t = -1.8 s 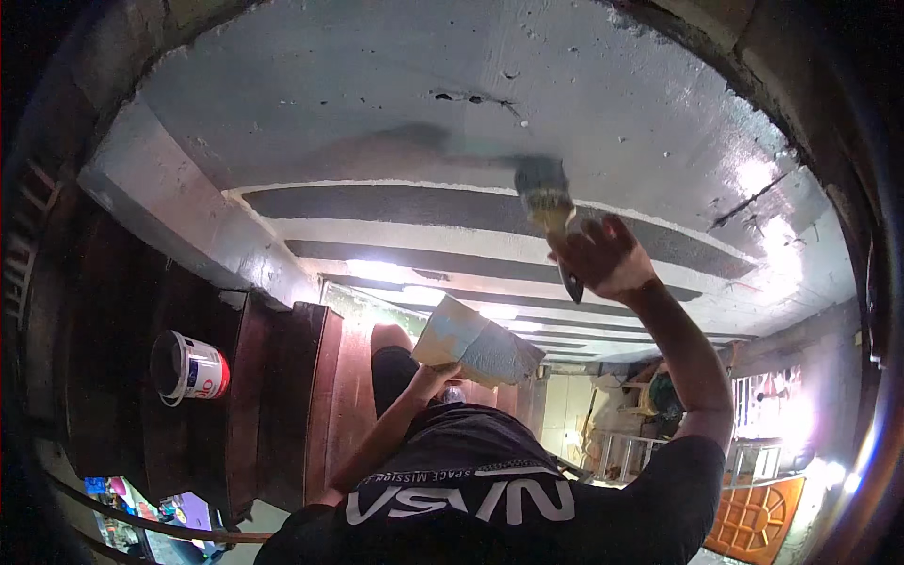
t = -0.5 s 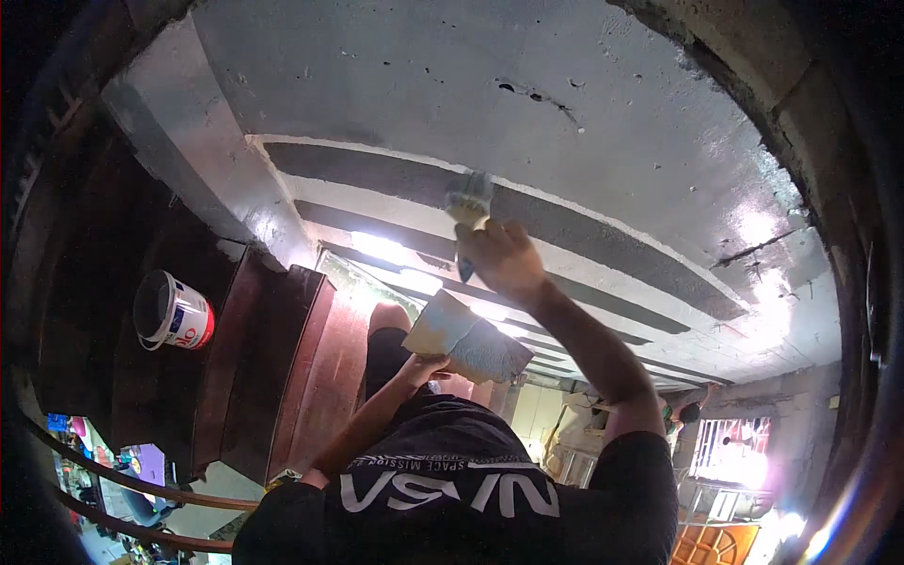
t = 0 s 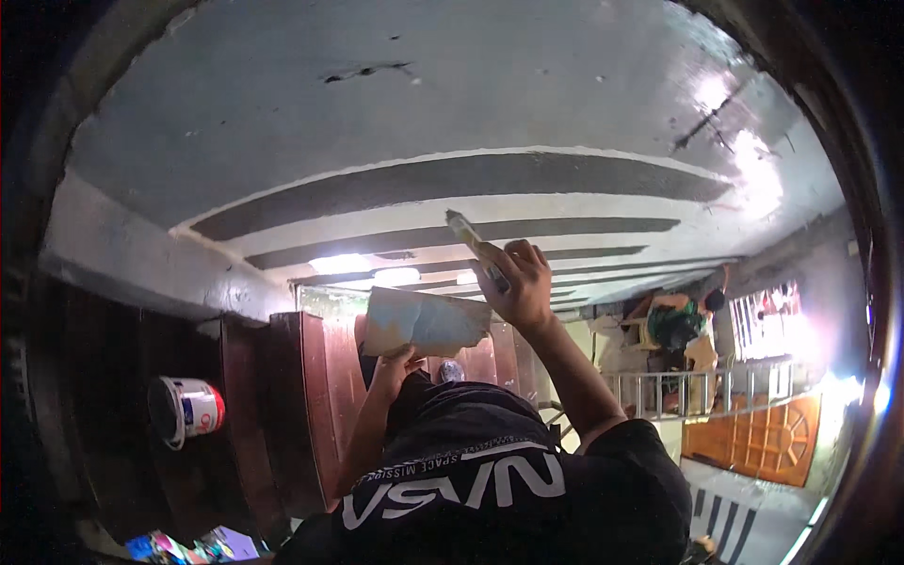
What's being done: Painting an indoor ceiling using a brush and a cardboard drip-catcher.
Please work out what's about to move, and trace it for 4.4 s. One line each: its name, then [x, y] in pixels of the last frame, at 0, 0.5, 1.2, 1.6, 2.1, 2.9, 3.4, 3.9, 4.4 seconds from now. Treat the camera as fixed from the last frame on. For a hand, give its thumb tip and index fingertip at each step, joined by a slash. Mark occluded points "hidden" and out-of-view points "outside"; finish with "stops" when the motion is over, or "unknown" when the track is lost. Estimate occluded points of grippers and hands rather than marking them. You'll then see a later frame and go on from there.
wide paintbrush: [477, 247] [541, 281] [548, 293] [540, 284] [522, 290] [483, 279] [500, 255] [488, 254] [479, 247]
paint-smeared cardboard piece: [424, 323] [421, 312] [447, 303] [434, 316] [418, 310] [392, 318] [359, 293] [355, 298] [325, 295]
left hand: [410, 348]/[409, 338] [405, 330]/[408, 326] [429, 321]/[429, 310] [415, 338]/[414, 327] [407, 335]/[406, 325] [387, 345]/[385, 335] [353, 324]/[353, 316] [346, 326]/[351, 319] [317, 324]/[315, 313]
right hand: [482, 265]/[485, 246] [588, 287]/[568, 285] [588, 310]/[569, 302] [582, 303]/[564, 295] [569, 299]/[550, 291] [533, 277]/[511, 274] [552, 268]/[528, 259] [543, 258]/[517, 254] [524, 251]/[502, 255]

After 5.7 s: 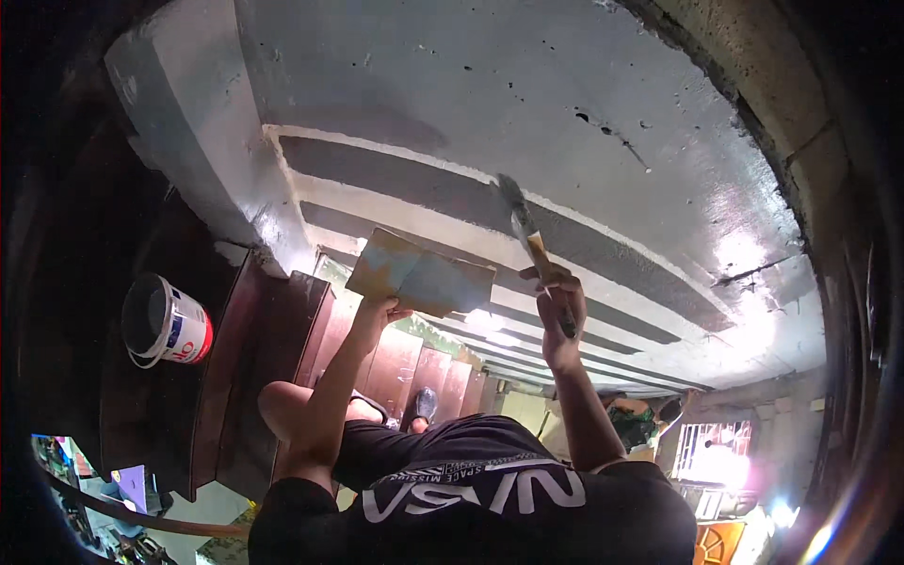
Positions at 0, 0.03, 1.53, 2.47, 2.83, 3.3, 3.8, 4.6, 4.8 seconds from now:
wide paintbrush: [533, 243] [532, 239] [595, 122] [635, 86] [477, 199] [510, 96] [612, 107] [610, 155] [492, 237]
right hand: [544, 295]/[549, 284] [541, 295]/[548, 284] [591, 186]/[595, 180] [608, 120]/[610, 107] [482, 236]/[479, 225] [507, 153]/[492, 134] [593, 164]/[598, 150] [584, 204]/[588, 190] [499, 268]/[496, 252]

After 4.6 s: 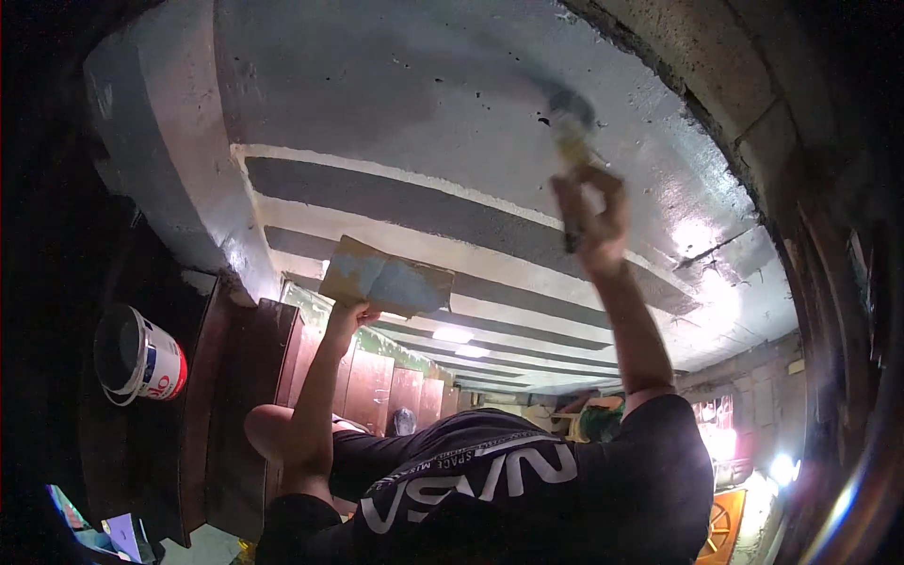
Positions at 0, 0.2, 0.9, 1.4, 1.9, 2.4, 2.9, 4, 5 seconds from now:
wide paintbrush: [572, 153] [465, 241] [408, 224] [518, 52] [410, 232] [410, 238] [403, 238] [407, 247] [366, 200]
paint-smeared cardboard piece: [387, 280] [387, 276] [373, 263] [370, 265] [367, 266] [347, 263] [331, 254] [333, 253] [345, 249]
left hand: [367, 303]/[370, 294] [367, 301]/[370, 289] [355, 286]/[357, 274] [351, 289]/[350, 273] [353, 293]/[357, 290] [327, 288]/[321, 268] [316, 280]/[305, 259] [322, 277]/[325, 270] [329, 269]/[331, 265]
right hand: [551, 200]/[555, 186] [474, 270]/[471, 254] [425, 245]/[418, 230] [514, 89]/[522, 68] [432, 265]/[421, 256] [421, 283]/[411, 281] [415, 277]/[411, 280] [429, 285]/[424, 286] [397, 243]/[389, 234]

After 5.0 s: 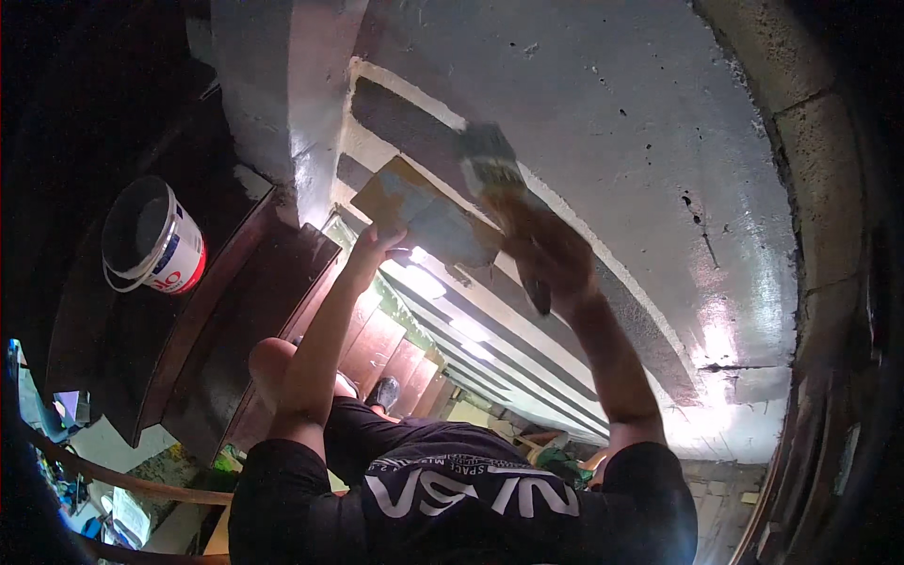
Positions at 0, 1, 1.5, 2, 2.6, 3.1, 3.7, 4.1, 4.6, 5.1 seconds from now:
wide paintbrush: [501, 191] outside [529, 50] [461, 163] [680, 157] [520, 242] [500, 253] [476, 261] [472, 252] [469, 238]
paint-smeared cardboard piece: [427, 216] [411, 222] [412, 221] [418, 224] [413, 231] [413, 226] [418, 236] [411, 229] [408, 224] [407, 221]
left hand: [403, 230]/[404, 225] [383, 232]/[385, 233] [385, 231]/[385, 230] [390, 235]/[391, 235] [386, 241]/[389, 239] [393, 246]/[402, 241] [400, 253]/[406, 248] [401, 248]/[403, 251] [397, 252]/[393, 221] [400, 241]/[402, 227]
right hand: [512, 250]/[512, 239] [587, 5]/outside [541, 71]/[539, 52] [491, 177]/[473, 155] [677, 192]/[699, 189] [530, 301]/[533, 302] [508, 300]/[511, 293] [493, 301]/[490, 295] [488, 294]/[488, 286] [488, 282]/[485, 272]

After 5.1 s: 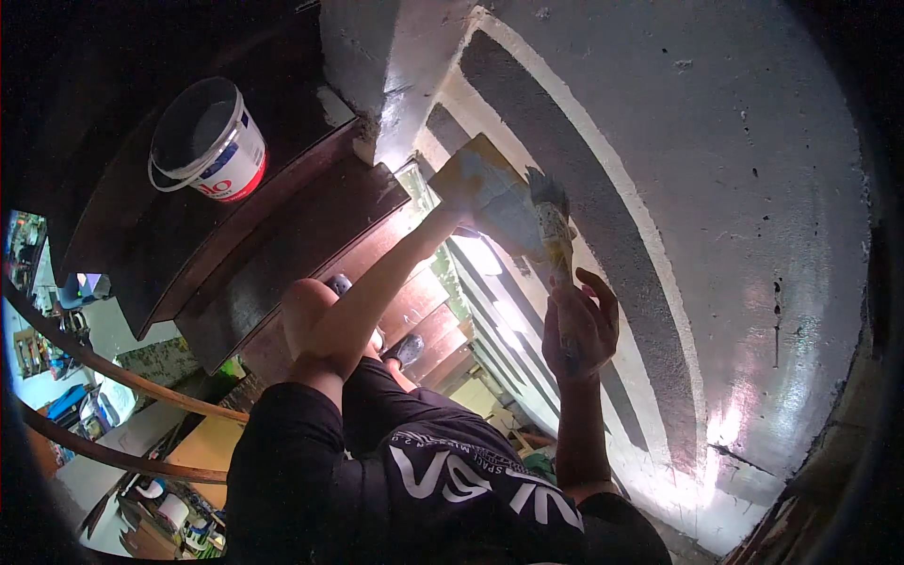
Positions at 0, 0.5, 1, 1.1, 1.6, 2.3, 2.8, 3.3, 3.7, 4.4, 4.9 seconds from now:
wide paintbrush: [557, 240] [560, 245] [597, 280] [622, 296] [655, 381] [655, 401] [660, 404] [689, 397] [716, 401] [684, 430] [707, 431]
paint-smeared cardboard piece: [489, 194] [488, 197] [485, 212] [489, 228] [499, 314] [497, 291] [499, 295] [485, 289] [476, 295] [486, 284] [535, 281]
left hand: [475, 212]/[482, 198] [471, 222]/[477, 192] [466, 232]/[476, 211] [461, 239]/[472, 213] [468, 305]/[482, 300] [467, 290]/[476, 276] [469, 299]/[474, 290] [451, 294]/[457, 283] [445, 302]/[449, 289] [450, 292]/[457, 280] [504, 281]/[509, 274]
right hand: [559, 293]/[561, 284] [561, 298]/[566, 292] [586, 333]/[598, 326] [600, 352]/[620, 345] [643, 432]/[639, 412] [635, 454]/[638, 429] [630, 453]/[632, 450] [655, 431]/[669, 427] [689, 430]/[704, 418] [661, 460]/[672, 437] [668, 453]/[689, 452]

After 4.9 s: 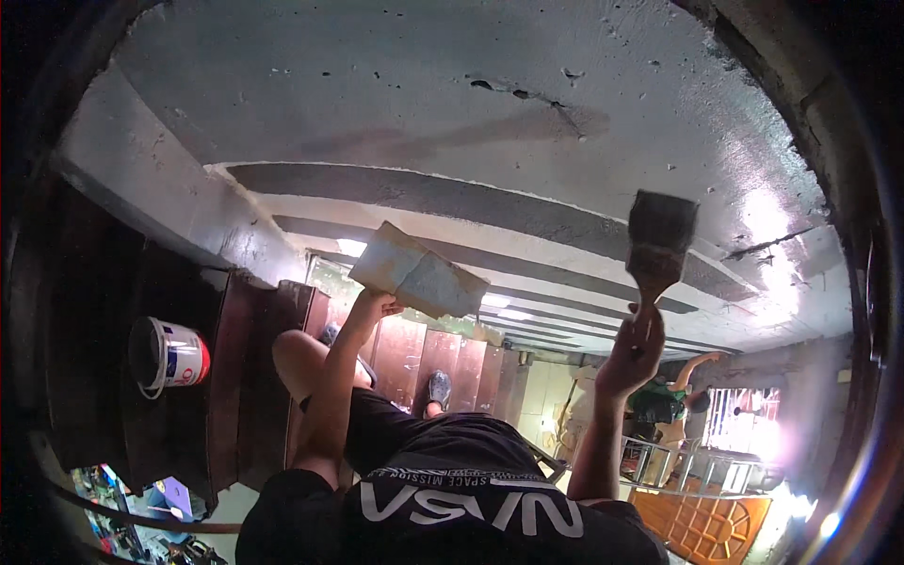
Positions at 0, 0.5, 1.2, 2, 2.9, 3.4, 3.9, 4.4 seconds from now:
wide paintbrush: [655, 266] [646, 164] [637, 154] [734, 160] [558, 293] [553, 315] [558, 304] [551, 297]
paint-smeared cardboard piece: [418, 274] [410, 275] [409, 274] [415, 282] [429, 294] [433, 295] [424, 286] [420, 280]
left hand: [391, 295]/[397, 287] [386, 297]/[393, 289] [387, 296]/[392, 285] [388, 300]/[395, 290] [401, 306]/[406, 300] [405, 308]/[410, 304] [397, 304]/[400, 296] [394, 301]/[395, 295]
right hand: [630, 322]/[653, 304] [668, 249]/[676, 218] [701, 245]/[701, 205] [731, 255]/[744, 220] [574, 339]/[569, 316] [575, 355]/[567, 332] [570, 347]/[580, 325] [571, 334]/[576, 317]

